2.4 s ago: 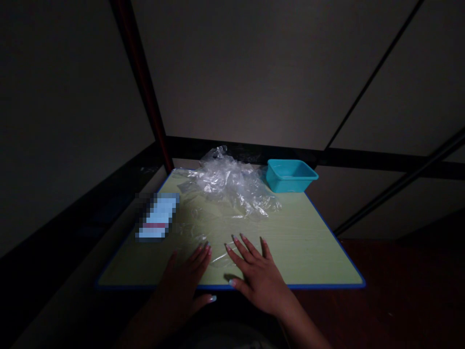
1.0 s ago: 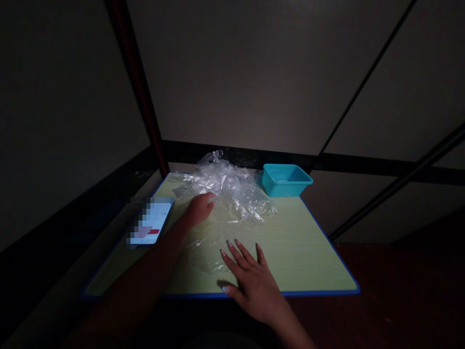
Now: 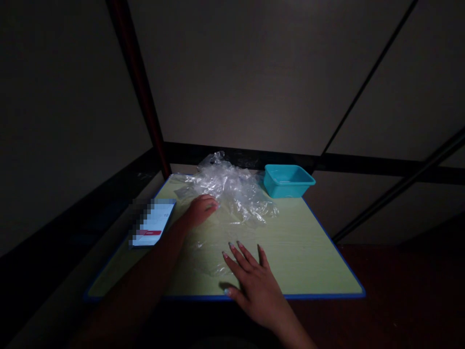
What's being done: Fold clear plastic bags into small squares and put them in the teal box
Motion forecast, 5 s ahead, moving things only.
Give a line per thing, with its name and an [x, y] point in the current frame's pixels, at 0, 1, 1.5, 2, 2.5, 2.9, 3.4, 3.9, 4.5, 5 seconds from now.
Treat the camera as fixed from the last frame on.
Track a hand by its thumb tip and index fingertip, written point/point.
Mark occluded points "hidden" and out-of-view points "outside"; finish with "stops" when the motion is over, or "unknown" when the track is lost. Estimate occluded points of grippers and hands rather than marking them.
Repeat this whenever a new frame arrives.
left hand: [216, 208]/[219, 207] [218, 210]/[220, 214] [217, 208]/[220, 211] [217, 212]/[221, 216] [218, 207]/[222, 214] [220, 215]/[215, 232] [224, 226]/[229, 219] [226, 235]/[231, 216] [213, 239]/[220, 217] [210, 244]/[219, 220]

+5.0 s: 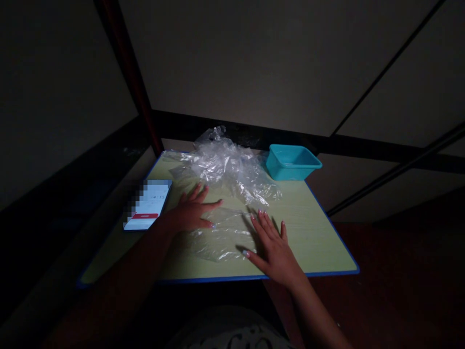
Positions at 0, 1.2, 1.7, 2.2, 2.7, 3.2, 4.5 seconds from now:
left hand: [211, 226]/[220, 202] [229, 220]/[236, 197] [231, 227]/[236, 205] [226, 223]/[225, 204] [232, 225]/[234, 202] [233, 213]/[238, 195] [221, 231]/[212, 226]
right hand: [247, 250]/[252, 217] [230, 231]/[236, 207] [228, 229]/[236, 206] [235, 234]/[245, 210] [241, 230]/[247, 208] [248, 210]/[245, 188] [250, 234]/[256, 235]

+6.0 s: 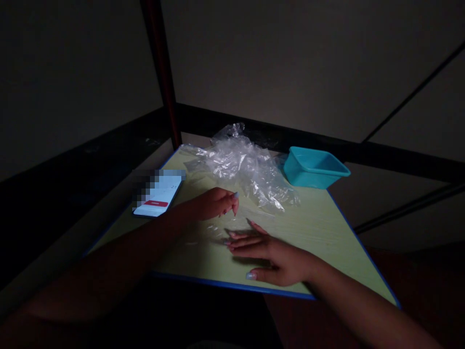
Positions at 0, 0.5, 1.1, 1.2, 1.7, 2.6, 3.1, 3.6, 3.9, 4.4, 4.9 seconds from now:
clear plastic bag: [228, 231] [233, 225] [239, 219] [239, 218] [237, 218] [239, 218] stops
left hand: [240, 199]/[234, 214] [231, 230]/[233, 227] [229, 219]/[221, 221] [228, 217]/[221, 219] [227, 213]/[223, 213] [221, 209]/[215, 210] [222, 206]/[215, 206] stops
right hand: [251, 282]/[228, 254] [252, 242]/[238, 228] [265, 222]/[269, 222] [265, 221]/[271, 222] [266, 218]/[269, 220] [271, 216]/[274, 219] [272, 214]/[275, 215] [273, 212]/[276, 214] stops

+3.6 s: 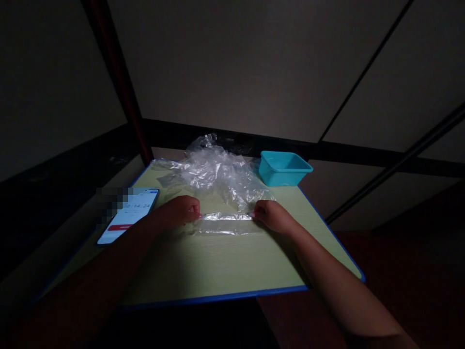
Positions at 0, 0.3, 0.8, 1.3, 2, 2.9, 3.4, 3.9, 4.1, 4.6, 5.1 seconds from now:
clear plastic bag: [222, 224] [221, 224] [221, 223] [221, 222] [220, 221] [220, 223] [215, 221] [213, 222] [212, 223] [213, 223] [216, 224]
left hand: [201, 216]/[194, 218] [201, 216]/[194, 218] [202, 214]/[194, 216] [202, 214]/[194, 216] [202, 211]/[195, 214] [190, 236]/[201, 213] [177, 220]/[195, 204] [245, 266]/[247, 218] [244, 256]/[244, 216] [237, 239]/[232, 212] [225, 220]/[220, 200]
right hand: [253, 215]/[256, 216] [254, 214]/[257, 215] [254, 213]/[257, 214] [253, 212]/[257, 214] [235, 254]/[223, 216] [234, 260]/[223, 223] stops

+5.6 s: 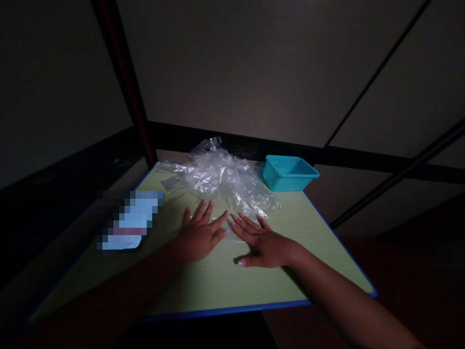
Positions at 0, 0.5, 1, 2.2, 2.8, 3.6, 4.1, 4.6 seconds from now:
right hand: [239, 268]/[230, 223] [253, 250]/[254, 215] [254, 244]/[254, 211] [263, 215]/[259, 214] [262, 217]/[258, 217] [257, 219]/[257, 221] [257, 218]/[255, 219] [265, 200]/[261, 208]

